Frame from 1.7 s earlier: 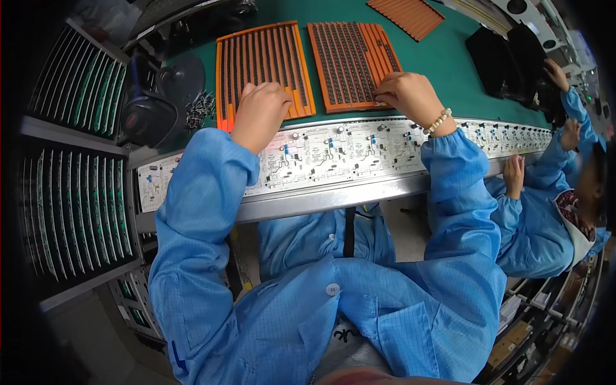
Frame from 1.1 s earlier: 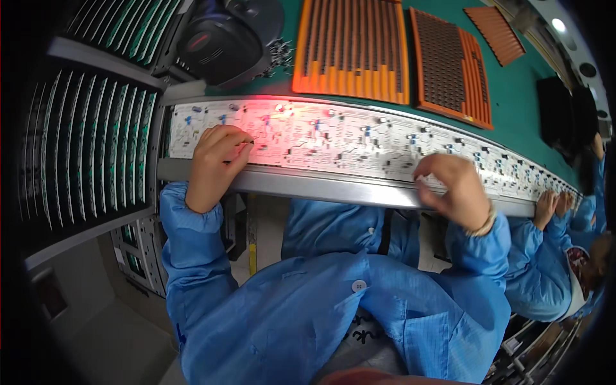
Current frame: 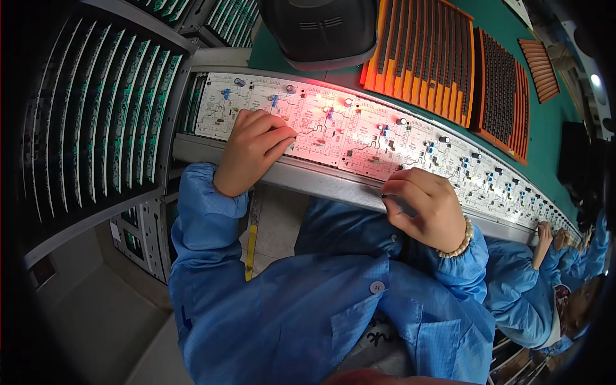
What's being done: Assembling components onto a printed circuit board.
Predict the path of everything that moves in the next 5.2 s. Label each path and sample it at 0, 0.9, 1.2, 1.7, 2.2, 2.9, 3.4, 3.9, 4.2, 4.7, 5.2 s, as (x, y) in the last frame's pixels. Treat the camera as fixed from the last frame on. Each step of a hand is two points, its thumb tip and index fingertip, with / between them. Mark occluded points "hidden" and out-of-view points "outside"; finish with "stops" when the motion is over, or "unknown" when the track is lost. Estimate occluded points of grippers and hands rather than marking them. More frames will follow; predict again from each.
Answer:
black plastic parts bin: (572, 154) (572, 154) (572, 154) (572, 154) (572, 154) (570, 145) (561, 136) (553, 132) stops
left hand: (290, 142)/(289, 135) (289, 168)/(294, 143) (290, 169)/(295, 145) (293, 157)/(300, 138) (320, 134)/(337, 114) (267, 149)/(273, 134) (337, 129)/(352, 117) (314, 143)/(325, 130) (311, 143)/(322, 131) (308, 144)/(319, 134) (298, 146)/(308, 136)
right hand: (392, 201)/(389, 191) (339, 137)/(345, 125) (340, 138)/(347, 127) (336, 165)/(339, 146) (487, 185)/(491, 171) (565, 155)/(571, 153) (545, 143)/(554, 136) (511, 128)/(509, 127) (506, 125)/(505, 117) (504, 133)/(504, 125) (510, 131)/(510, 124)

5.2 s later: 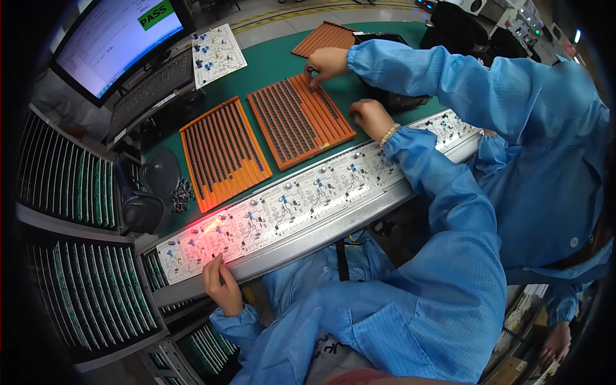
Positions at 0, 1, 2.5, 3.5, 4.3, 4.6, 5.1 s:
left hand: (218, 265)/(219, 255) (218, 264)/(218, 253) (217, 268)/(218, 257) (214, 270)/(215, 260) (214, 269)/(213, 258) (210, 262)/(212, 253) (217, 244)/(229, 231)
right hand: (356, 117)/(352, 112) (273, 173)/(261, 167) (313, 161)/(305, 145) (375, 82)/(370, 75) (368, 88)/(361, 84) (371, 72)/(370, 67) (228, 237)/(220, 239)

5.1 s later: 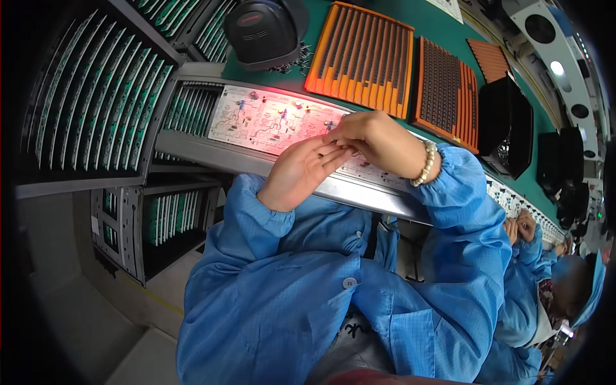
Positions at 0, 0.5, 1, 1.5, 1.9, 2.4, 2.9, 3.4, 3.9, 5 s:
left hand: (320, 138)/(342, 136) (288, 138)/(305, 135) (258, 134)/(274, 129) (261, 138)/(277, 132) (261, 141)/(277, 134) (264, 140)/(279, 133) (279, 141)/(288, 137) (284, 146)/(295, 146) (265, 152)/(279, 146) (261, 153)/(272, 138)
right hand: (345, 143)/(335, 137) (330, 121)/(324, 113) (331, 134)/(322, 124) (332, 140)/(323, 130) (346, 138)/(334, 130) (353, 143)/(337, 134) (335, 134)/(323, 125) (307, 144)/(298, 135) (305, 126)/(296, 120) (282, 157)/(273, 149)

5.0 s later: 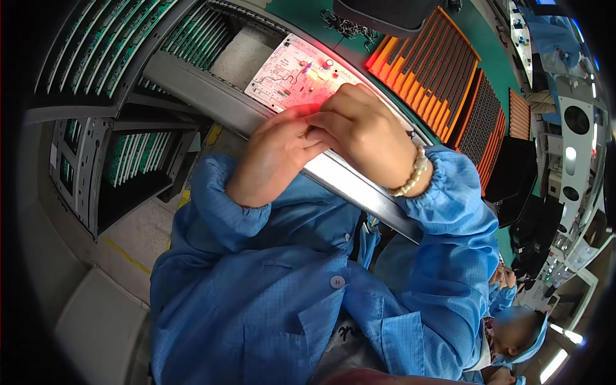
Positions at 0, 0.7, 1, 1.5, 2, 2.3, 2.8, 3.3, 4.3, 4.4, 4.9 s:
small black IC chip: hidden hidden hidden hidden hidden hidden hidden hidden (456, 192) (445, 196) (393, 194)
left hand: (295, 122)/(316, 108) (282, 126)/(302, 123) (275, 129)/(295, 130) (276, 129)/(296, 131) (313, 126)/(347, 138) (402, 143)/(422, 171) (414, 89)/(422, 85) (407, 88)/(408, 84) (350, 146)/(357, 139) (352, 147)/(359, 139) (315, 123)/(324, 113)
right hand: (323, 136)/(316, 122) (304, 74)/(299, 68) (305, 78)/(297, 72) (310, 80)/(301, 73) (337, 174)/(326, 157) (398, 206)/(399, 188) (523, 204)/(527, 200) (469, 166)/(470, 158) (456, 197)/(463, 189) (447, 202)/(454, 195) (393, 204)/(400, 193)

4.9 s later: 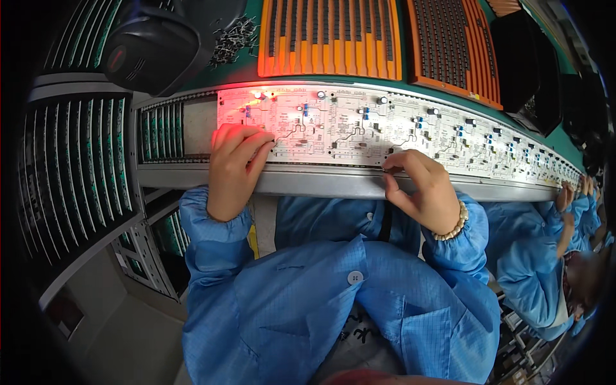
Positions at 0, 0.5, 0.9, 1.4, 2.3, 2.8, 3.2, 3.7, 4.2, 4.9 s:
small black IC chip: (384, 170) (356, 171) (347, 163) (321, 123) hidden hidden hidden hidden hidden hidden
left hand: (268, 148)/(267, 137) (272, 148)/(271, 139) (272, 155)/(276, 139) (278, 174)/(284, 141) (283, 174)/(289, 143) (277, 120)/(287, 88) (275, 78)/(290, 47) (279, 76)/(286, 62) (241, 140)/(240, 131) (245, 151)/(247, 139)
right hand: (390, 180)/(390, 166) (364, 179)/(363, 165) (353, 172)/(355, 158) (325, 130)/(326, 117) (329, 128)/(332, 115) (332, 155)/(333, 139) (327, 156)/(330, 133) (466, 76)/(462, 64) (473, 77)/(469, 66) (437, 108)/(438, 96)

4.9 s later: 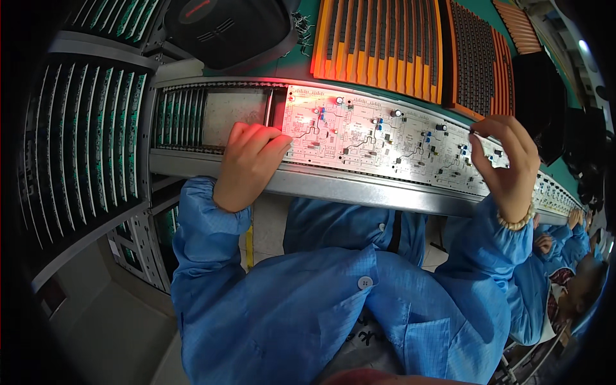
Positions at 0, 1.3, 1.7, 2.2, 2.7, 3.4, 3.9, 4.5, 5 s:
white printed circuit board: hidden hidden hidden hidden hidden hidden (206, 219) (208, 262) (230, 121)
left hand: (282, 151)/(287, 139) (307, 174)/(297, 145) (301, 166)/(297, 143) (216, 177)/(213, 161) (207, 214)/(202, 206) (186, 215)/(189, 211) (214, 217)/(217, 216) (233, 274)/(245, 286) (207, 190)/(225, 172)
right hand: (478, 137)/(482, 128) (341, 136)/(345, 124) (334, 162)/(341, 147) (458, 177)/(475, 158) (435, 171)/(437, 146) (432, 165)/(435, 150) (424, 176)/(425, 165) (268, 211)/(254, 174) (309, 91)/(287, 104)

